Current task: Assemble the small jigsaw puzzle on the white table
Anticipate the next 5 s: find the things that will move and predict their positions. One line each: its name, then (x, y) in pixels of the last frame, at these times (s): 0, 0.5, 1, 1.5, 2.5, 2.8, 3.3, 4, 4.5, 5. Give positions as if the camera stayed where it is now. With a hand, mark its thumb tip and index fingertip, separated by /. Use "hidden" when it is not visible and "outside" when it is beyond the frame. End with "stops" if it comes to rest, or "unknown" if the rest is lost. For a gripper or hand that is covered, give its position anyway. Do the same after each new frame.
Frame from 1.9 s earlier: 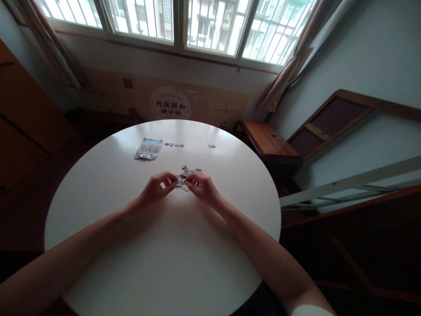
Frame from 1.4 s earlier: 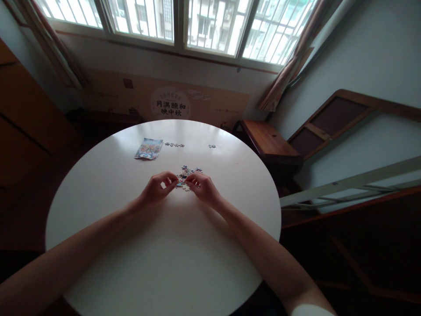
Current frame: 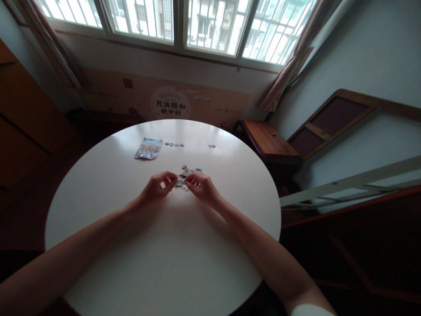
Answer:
small jigsaw piece: (182, 181) (181, 181) (181, 181) (182, 182) (183, 181) (183, 180) (189, 176) (213, 168) (213, 164) (209, 155)
right hand: (185, 183)/(185, 184) (185, 184)/(185, 184) (185, 184)/(185, 185) (185, 183)/(185, 184) (187, 183)/(186, 183) (187, 182)/(186, 183) (192, 179)/(190, 178) (215, 169)/(216, 170) (212, 169)/(212, 164) (208, 162)/(208, 157)

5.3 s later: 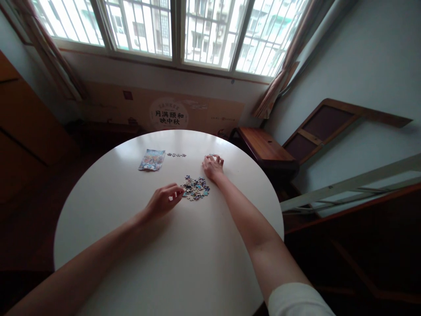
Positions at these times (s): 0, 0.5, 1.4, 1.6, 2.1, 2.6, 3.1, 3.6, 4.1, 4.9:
right hand: (204, 162)/(204, 159) (202, 159)/(205, 156) (206, 157)/(206, 153) (207, 161)/(205, 159) (206, 183)/(202, 182) (203, 184)/(201, 183) (200, 188)/(199, 186) (200, 189)/(200, 187) (200, 189)/(201, 187) (192, 193)/(195, 193)

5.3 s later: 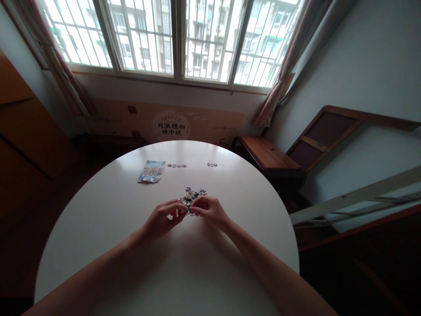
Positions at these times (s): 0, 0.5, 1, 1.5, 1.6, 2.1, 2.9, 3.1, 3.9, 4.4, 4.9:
left hand: (184, 214)/(187, 213) (182, 212)/(186, 212) (181, 208)/(184, 209) (182, 209)/(184, 209) (183, 209)/(184, 210) (183, 210)/(184, 210) (181, 204)/(179, 205) (181, 205)/(180, 206) (181, 205)/(180, 206) (184, 208)/(181, 206) (184, 208)/(182, 206)
right hand: (190, 210)/(192, 208) (190, 210)/(191, 209) (190, 210)/(191, 208) (193, 210)/(192, 210) (193, 210)/(191, 210) (193, 209)/(191, 210) (191, 210)/(187, 206) stops

